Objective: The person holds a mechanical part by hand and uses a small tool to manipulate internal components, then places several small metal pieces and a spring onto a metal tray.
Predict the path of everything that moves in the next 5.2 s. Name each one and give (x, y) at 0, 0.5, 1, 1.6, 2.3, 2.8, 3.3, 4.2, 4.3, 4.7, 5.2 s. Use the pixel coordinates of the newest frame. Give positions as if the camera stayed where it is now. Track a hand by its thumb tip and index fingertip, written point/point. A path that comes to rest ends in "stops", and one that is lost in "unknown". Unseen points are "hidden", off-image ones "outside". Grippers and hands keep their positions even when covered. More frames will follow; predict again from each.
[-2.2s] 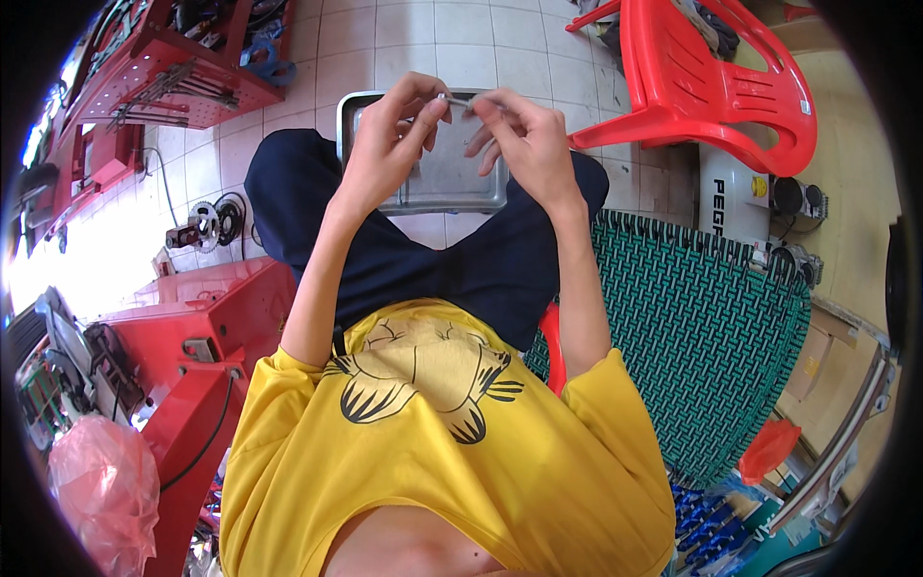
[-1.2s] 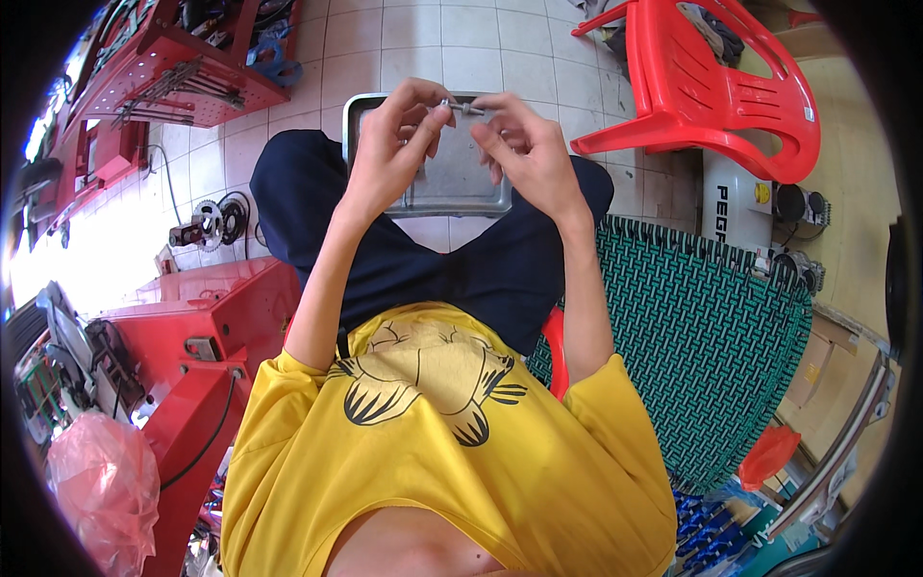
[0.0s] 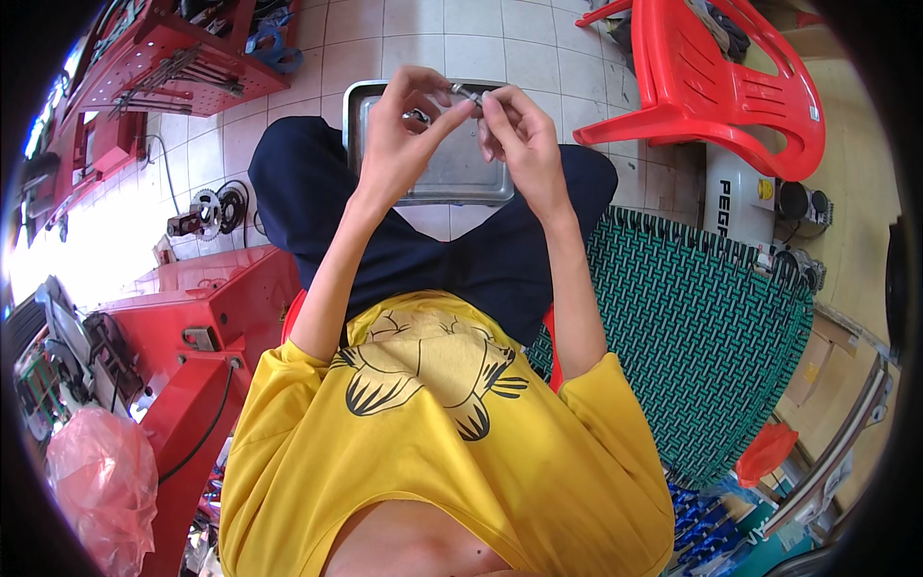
short steel bolt with nut: (469, 95) (467, 100) (473, 108) (470, 111) (481, 117) (480, 120) (477, 125) (472, 119) (467, 121) (446, 114) (430, 114)
left hand: (468, 109)/(447, 87) (467, 111)/(460, 79) (462, 118)/(459, 101) (461, 115)/(459, 114) (461, 122)/(465, 129) (460, 120)/(464, 124) (461, 124)/(464, 129) (469, 128)/(464, 109) (468, 130)/(462, 110) (443, 126)/(434, 105) (427, 126)/(421, 104)
right hand: (488, 99)/(476, 117) (481, 105)/(475, 121) (491, 105)/(485, 121) (471, 121)/(477, 107) (468, 126)/(477, 110) (466, 144)/(478, 116) (482, 131)/(484, 122) (483, 123)/(483, 126) (481, 122)/(481, 126) (458, 114)/(459, 119) (446, 114)/(447, 118)

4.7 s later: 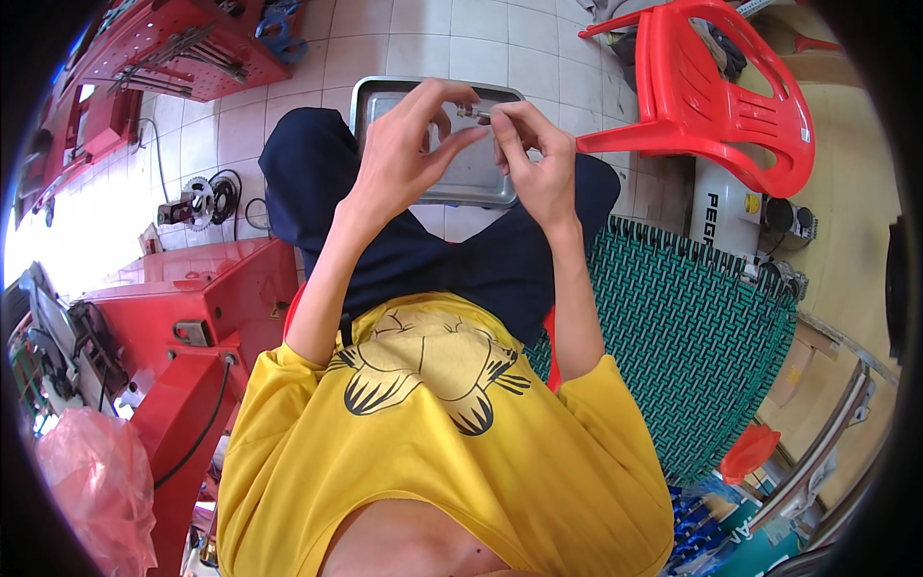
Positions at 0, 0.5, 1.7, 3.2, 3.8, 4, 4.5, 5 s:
short steel bolt with nut: (477, 117) (460, 114) (507, 125) (510, 125) (507, 130) (503, 128) (505, 131) (497, 141)
left hand: (473, 128)/(467, 107) (457, 126)/(455, 104) (487, 128)/(482, 104) (504, 136)/(487, 121) (497, 134)/(486, 117) (496, 133)/(488, 118) (496, 138)/(484, 119) (485, 141)/(475, 134)
right hand: (490, 118)/(487, 122) (478, 117)/(476, 120) (510, 120)/(500, 124) (523, 122)/(512, 127) (516, 126)/(512, 126) (511, 128)/(511, 126) (512, 130)/(513, 128) (498, 139)/(501, 136)

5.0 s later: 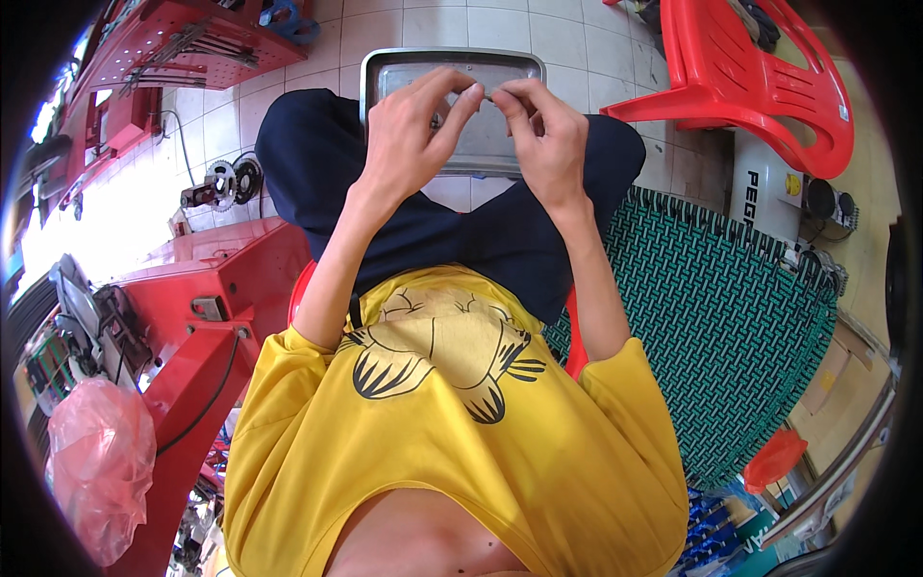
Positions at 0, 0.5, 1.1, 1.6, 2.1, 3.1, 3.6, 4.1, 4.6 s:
short steel bolt with nut: (487, 97) (481, 114) (479, 130) (473, 130) stops
small steel nut: hidden (496, 106) (496, 106) (496, 106) (496, 106) (496, 106) (495, 103) (576, 43) (534, 56)
left hand: (477, 98)/(468, 93) (319, 90)/(310, 90) (362, 97)/(351, 94) (424, 133)/(438, 106) (425, 149)/(437, 122) (422, 148)/(434, 122) (424, 146)/(435, 122) (426, 146)/(436, 110) (424, 148)/(434, 112)
right hand: (493, 96)/(498, 93) (478, 113)/(482, 115) (472, 130)/(474, 127) (474, 128)/(476, 123) (475, 127)/(476, 120) (490, 123)/(496, 116) (489, 106)/(496, 103) (576, 47)/(576, 44) (534, 64)/(537, 59)

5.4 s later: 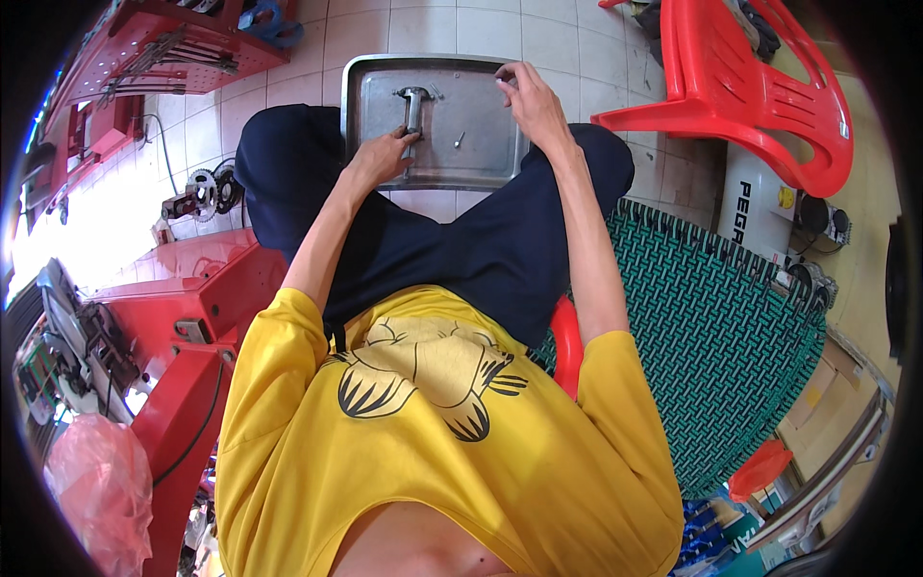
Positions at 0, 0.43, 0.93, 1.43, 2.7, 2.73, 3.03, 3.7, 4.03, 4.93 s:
long steel bolt: (438, 94) (438, 94) (438, 94) (438, 94) hidden hidden hidden (426, 103) (448, 138) (507, 213)
small steel nut: (499, 78) (495, 76) (495, 77) (493, 78) (474, 64) (473, 64) (470, 64) (478, 70) (478, 137) (550, 261)
left hand: (408, 161)/(417, 133) (407, 159)/(422, 135) (409, 158)/(414, 145) (409, 177)/(413, 164) (439, 116)/(440, 106) (437, 112)/(438, 101) (429, 103)/(431, 97) (420, 115)/(417, 105) (422, 144)/(431, 138) (458, 225)/(448, 229)
right hand: (502, 83)/(504, 75) (498, 81)/(500, 74) (499, 80)/(501, 74) (497, 80)/(500, 73) (471, 72)/(475, 65) (471, 72)/(474, 65) (467, 71)/(472, 64) (478, 78)/(480, 70) (481, 136)/(484, 123) (540, 229)/(538, 215)

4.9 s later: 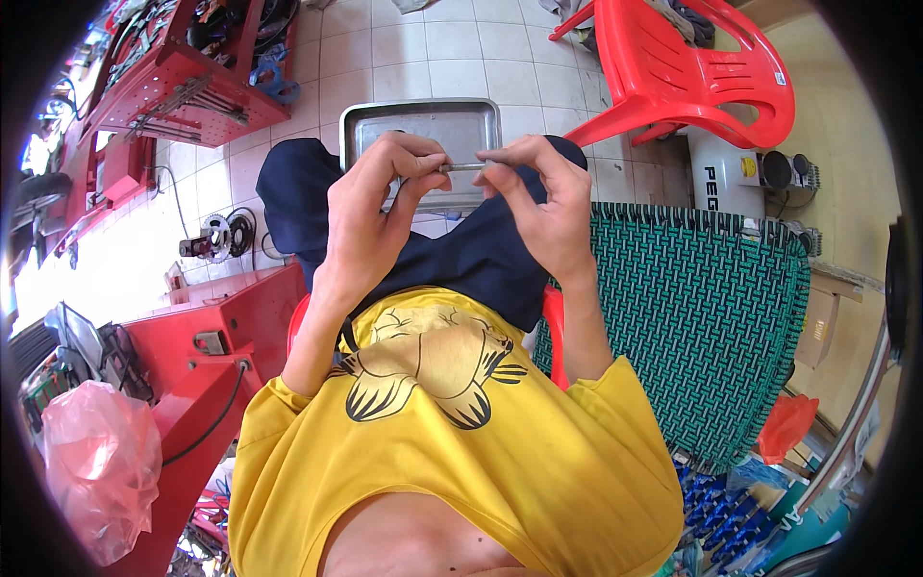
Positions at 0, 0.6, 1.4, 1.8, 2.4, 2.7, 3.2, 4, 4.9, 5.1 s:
long steel bolt: (464, 167) (466, 142) (462, 94) (465, 98) (468, 99) (471, 104) (475, 111) (478, 113) (489, 109) (490, 112)
small steel nut: (485, 166) (485, 139) (481, 85) (483, 94) (481, 93) (482, 99) (483, 106) stops
left hand: (432, 174)/(424, 171) (434, 149)/(425, 144) (434, 98)/(426, 92) (437, 97)/(427, 92) (441, 102)/(433, 93) (443, 105)/(436, 96) (448, 113)/(440, 105) (450, 116)/(444, 107) (470, 116)/(459, 101) (468, 110)/(460, 109)
right hand: (485, 169)/(484, 162) (463, 161)/(484, 136) (467, 113)/(481, 78) (469, 130)/(478, 91) (473, 146)/(474, 94) (471, 151)/(472, 98) (473, 134)/(482, 96) (471, 131)/(478, 101) (487, 110)/(492, 105) (484, 107)/(488, 101)

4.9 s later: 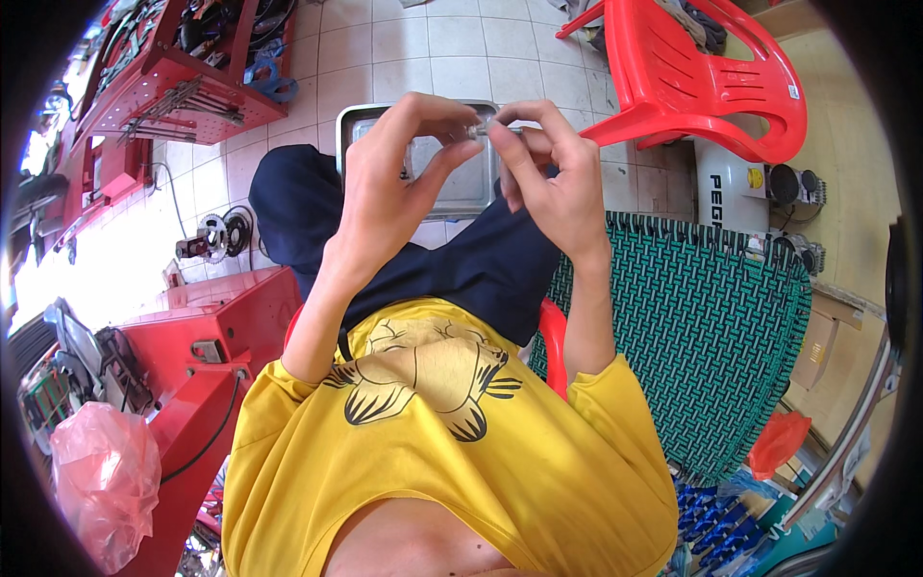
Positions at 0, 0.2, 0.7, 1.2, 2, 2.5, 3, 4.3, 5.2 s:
small steel nut: (485, 128) (485, 132) (483, 131) (484, 128) (480, 130) (479, 131) (481, 130) (469, 129) (463, 129)
left hand: (469, 142)/(457, 126) (467, 136)/(458, 133) (467, 143)/(459, 135) (470, 127)/(465, 124) (466, 144)/(464, 122) (460, 142)/(462, 115) (463, 137)/(459, 122) (457, 136)/(454, 116) (451, 136)/(451, 114)
right hand: (488, 136)/(494, 128) (485, 134)/(489, 125) (479, 137)/(485, 124) (484, 133)/(490, 120) (477, 141)/(485, 126) (476, 161)/(479, 133) (499, 135)/(490, 130) (485, 145)/(471, 134) (488, 150)/(462, 132)

